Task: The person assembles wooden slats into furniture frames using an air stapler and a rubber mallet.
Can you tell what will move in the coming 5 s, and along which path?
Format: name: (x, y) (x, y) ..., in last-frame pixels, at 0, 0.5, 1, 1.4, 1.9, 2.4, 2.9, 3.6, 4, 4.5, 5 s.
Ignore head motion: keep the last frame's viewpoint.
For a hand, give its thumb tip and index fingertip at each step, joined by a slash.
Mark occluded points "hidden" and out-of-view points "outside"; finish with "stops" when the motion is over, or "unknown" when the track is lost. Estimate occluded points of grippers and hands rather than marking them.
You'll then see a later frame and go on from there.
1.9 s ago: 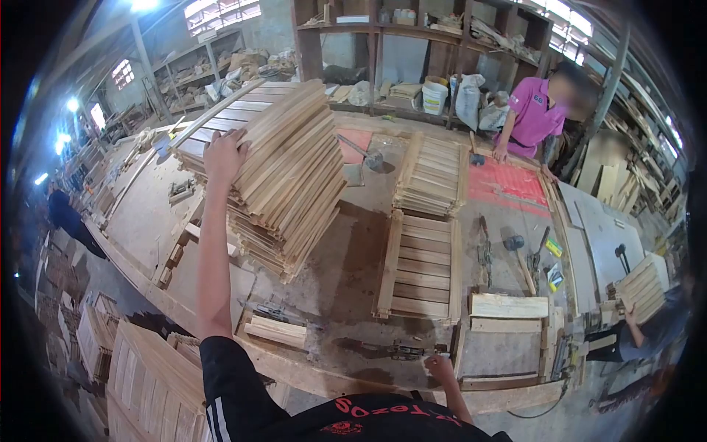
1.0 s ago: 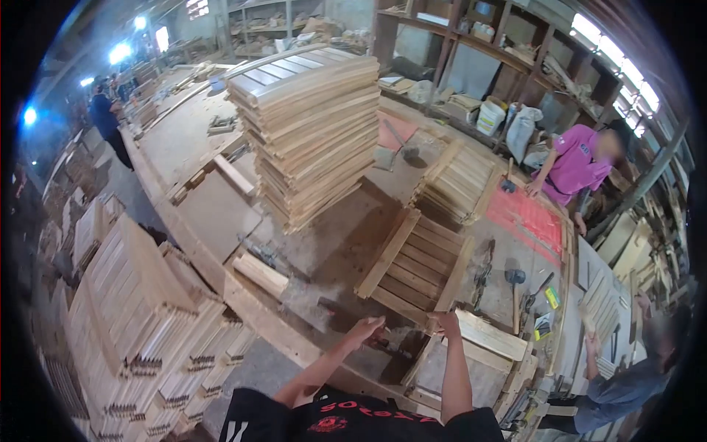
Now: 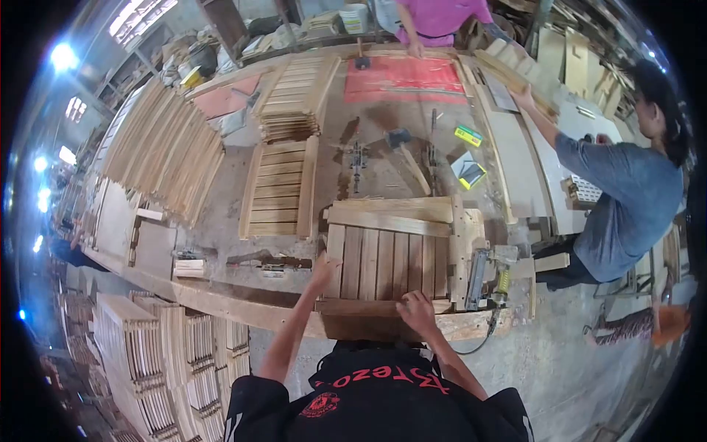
slatted wooden panel: (389, 263) (381, 267) (374, 263) (374, 265) (376, 263) (386, 268) (384, 271) (379, 275) stops
red-handled toggle clamp: (276, 264) (276, 264) (276, 264) (274, 267) (260, 260) (280, 255) (292, 254) (316, 216) (316, 216) (303, 235) (292, 254)
red-handled toggle clamp: (357, 160) (357, 160) (357, 160) (357, 160) (357, 160) (357, 160) (357, 160) (349, 169) (365, 148) (358, 160) (355, 161)
left hand: (331, 262)/(333, 262) (319, 283)/(313, 274) (326, 280)/(322, 278) (249, 255)/(241, 258) (208, 255)/(226, 255) (289, 271)/(282, 273) (303, 266)/(295, 270) (367, 111)/(365, 119) (350, 127)/(351, 136) (350, 163)/(351, 169) (294, 259)/(289, 262)
right hand: (397, 307)/(402, 299) (399, 303)/(405, 301) (397, 300)/(403, 298) (396, 301)/(405, 297) (396, 303)/(405, 300) (400, 297)/(407, 295) (401, 298)/(409, 296) (428, 113)/(428, 125) (430, 125)/(432, 137) (430, 156)/(432, 159) (498, 280)/(505, 275)

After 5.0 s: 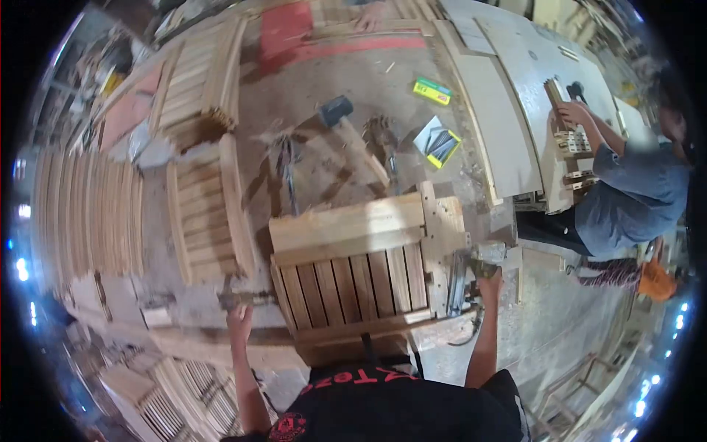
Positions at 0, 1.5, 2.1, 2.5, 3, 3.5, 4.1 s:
air stapler: (473, 274) (376, 270) (327, 279) (307, 279) (296, 295) (308, 358) (323, 359)
red-handled toggle clamp: (243, 298) (232, 303) stops
left hand: (247, 306)/(243, 308) (241, 298)/(240, 299) stops
right hand: (482, 275)/(489, 268) (370, 273)/(378, 278) (320, 283)/(332, 284) (304, 284)/(315, 286) (296, 304)/(306, 307) (316, 372)/(314, 350) (333, 373)/(328, 348)

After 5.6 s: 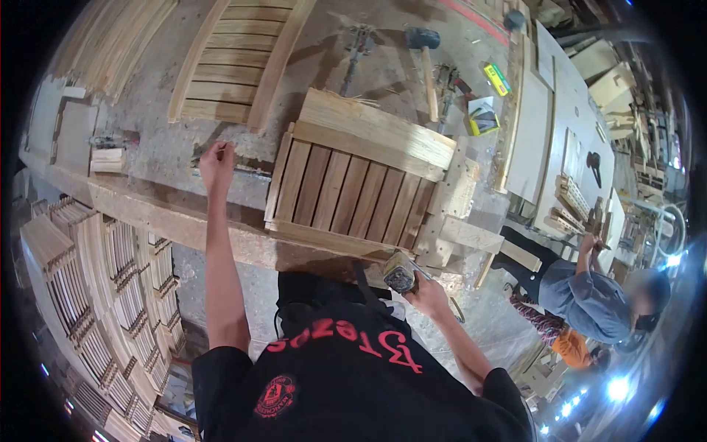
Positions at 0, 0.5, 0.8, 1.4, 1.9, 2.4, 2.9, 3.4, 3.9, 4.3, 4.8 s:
slatted wooden panel: (353, 196) (353, 196) (353, 196) (353, 196) (355, 188) (362, 186) (407, 173) (94, 96) hidden hidden hidden
air stapler: (402, 274) (416, 276) (455, 248) stops
red-handled toggle clamp: (358, 42) (358, 42) (358, 42) (366, 15) (359, 42) stops
narrow wooden spacer strip: (278, 175) (278, 175) (278, 175) (276, 169) (275, 164) (260, 188) stops
left hand: (230, 143)/(230, 147) (234, 154)/(231, 156) (231, 147)/(226, 163) outside (273, 197)/(266, 192) (310, 199)/(277, 185) (356, 226)/(346, 208) unknown
right hand: (405, 294)/(414, 274) (418, 293)/(428, 280) (468, 251)/(462, 253) (503, 83)/(493, 75) (421, 167)/(430, 160) (406, 239)/(427, 228) (396, 214)/(406, 209) (90, 122)/(131, 74) unknown

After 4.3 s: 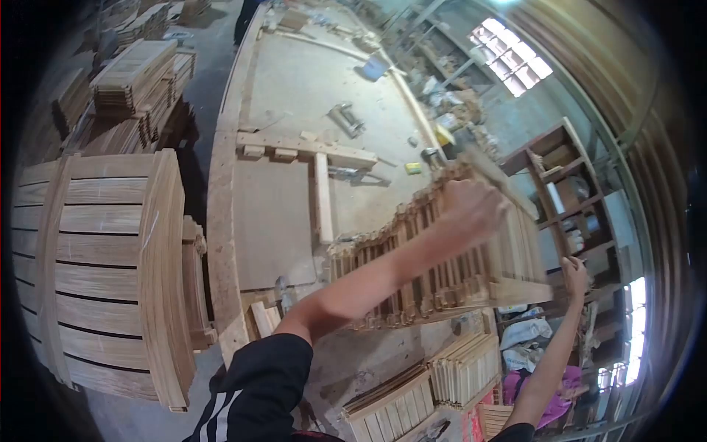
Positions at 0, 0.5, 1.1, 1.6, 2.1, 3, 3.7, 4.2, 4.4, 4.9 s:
slatted wooden panel: (392, 411) (392, 411) (392, 411) (392, 411) (392, 411) (392, 411) (392, 411) (404, 434) outside outside
left hand: (508, 207)/(482, 216) (511, 245)/(500, 241) (506, 237)/(507, 234) (488, 244)/(495, 234) (474, 244)/(476, 233) (484, 227)/(485, 211) outside outside outside outside
right hand: (567, 259)/(569, 259) (550, 278)/(545, 272) (524, 321)/(521, 315) (414, 327)/(411, 324) (407, 324)/(406, 323) (420, 348)/(417, 347) outside outside outside outside

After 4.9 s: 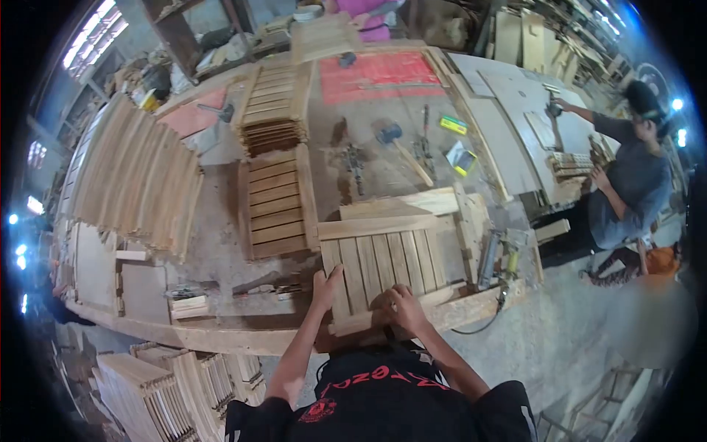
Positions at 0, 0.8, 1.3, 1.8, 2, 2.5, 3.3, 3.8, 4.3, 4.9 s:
slatted wooden panel: (387, 271) (408, 265) (406, 268) stops
air stapler: (500, 255) (500, 255) (500, 255) (500, 255) (500, 255) hidden hidden (501, 253) (501, 246) (478, 229)
red-handled toggle clamp: (282, 290) (282, 290) (286, 295) (299, 282) (301, 279) (294, 282) (294, 282) (305, 285) (300, 284) (299, 285)
left hand: (341, 271)/(339, 272) (353, 294)/(345, 291) (228, 275)/(230, 280) (322, 291)/(314, 294) (336, 287)/(327, 288) (352, 118)/(342, 116) (357, 161)/(361, 165) (305, 258)/(302, 262) (306, 274)/(306, 277) (302, 273)/(305, 274)
right hand: (385, 304)/(388, 295) (403, 298)/(407, 293) (403, 295)/(408, 291) (406, 291)/(411, 288) (407, 290)/(412, 289) (437, 98)/(432, 102) (431, 153)/(431, 158) (517, 240)/(528, 236) (508, 251)/(508, 249) (473, 224)/(474, 229)

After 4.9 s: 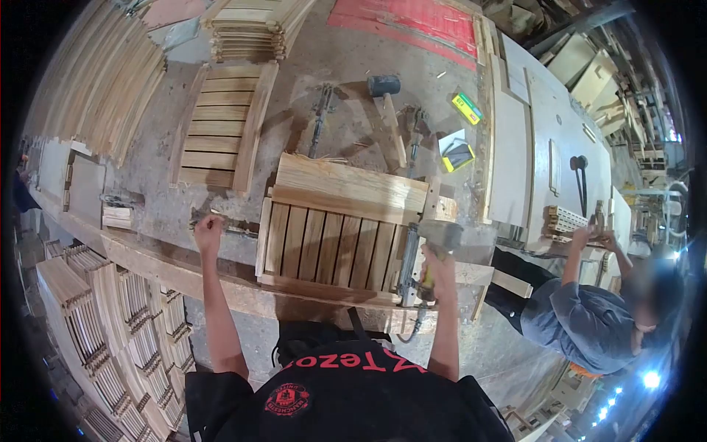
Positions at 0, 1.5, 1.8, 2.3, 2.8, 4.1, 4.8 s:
air stapler: (429, 254) (333, 219) (303, 213) (290, 278) (279, 304) (363, 317) (395, 320)
left hand: (217, 218)/(220, 219) (217, 216)/(219, 216) (214, 215)/(217, 216) (213, 214)/(216, 216) (216, 216)/(215, 210) (212, 215)/(209, 202) (209, 212)/(211, 209)
right hand: (425, 247)/(425, 251) (328, 223)/(336, 226) (297, 218)/(305, 221) (295, 297)/(301, 284) (288, 319)/(285, 291) (368, 333)/(375, 312) (399, 336)/(406, 319)

